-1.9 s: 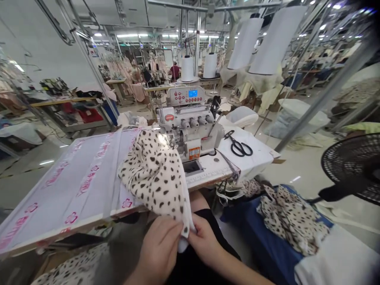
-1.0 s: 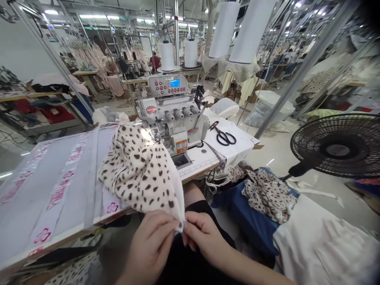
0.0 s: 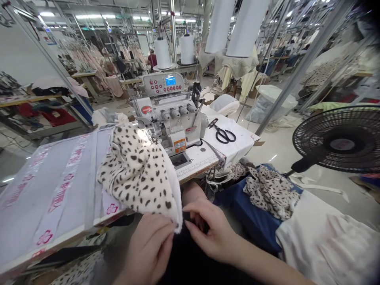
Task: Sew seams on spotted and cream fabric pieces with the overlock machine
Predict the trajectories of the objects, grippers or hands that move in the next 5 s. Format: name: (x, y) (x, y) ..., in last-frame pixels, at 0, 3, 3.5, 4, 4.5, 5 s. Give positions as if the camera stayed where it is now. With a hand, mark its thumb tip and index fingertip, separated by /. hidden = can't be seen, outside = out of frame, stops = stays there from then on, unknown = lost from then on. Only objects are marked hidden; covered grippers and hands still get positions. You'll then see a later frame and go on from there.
spotted and cream fabric piece: (142, 174) (124, 137) (119, 130) (123, 137) (119, 137) (120, 135)
right hand: (187, 224)/(179, 217) (173, 168)/(167, 169) (167, 157)/(162, 159) (162, 152)/(156, 152) (164, 152)/(157, 149) (162, 153)/(155, 154)

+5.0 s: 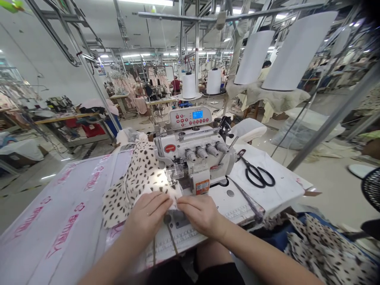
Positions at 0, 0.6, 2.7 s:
spotted and cream fabric piece: (138, 179) (138, 176) outside
left hand: (163, 207)/(173, 201) (163, 196)/(174, 192) (88, 244)/(98, 228)
right hand: (184, 206)/(175, 208) (184, 199)/(173, 197) outside

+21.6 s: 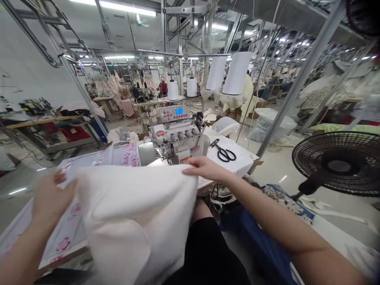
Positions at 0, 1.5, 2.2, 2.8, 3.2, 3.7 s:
cream fabric piece: (138, 218) (150, 204) (146, 194) (144, 197) (147, 198) (148, 195)
left hand: (80, 175)/(67, 169) (158, 161)/(158, 163) (161, 162)/(158, 166) (160, 170)/(166, 166) (167, 170)/(169, 161) (164, 168)/(165, 163)
right hand: (183, 174)/(189, 176) (178, 200)/(183, 205) (167, 215)/(175, 218) (166, 217)/(176, 220) (171, 210)/(183, 212) (173, 208)/(185, 208)

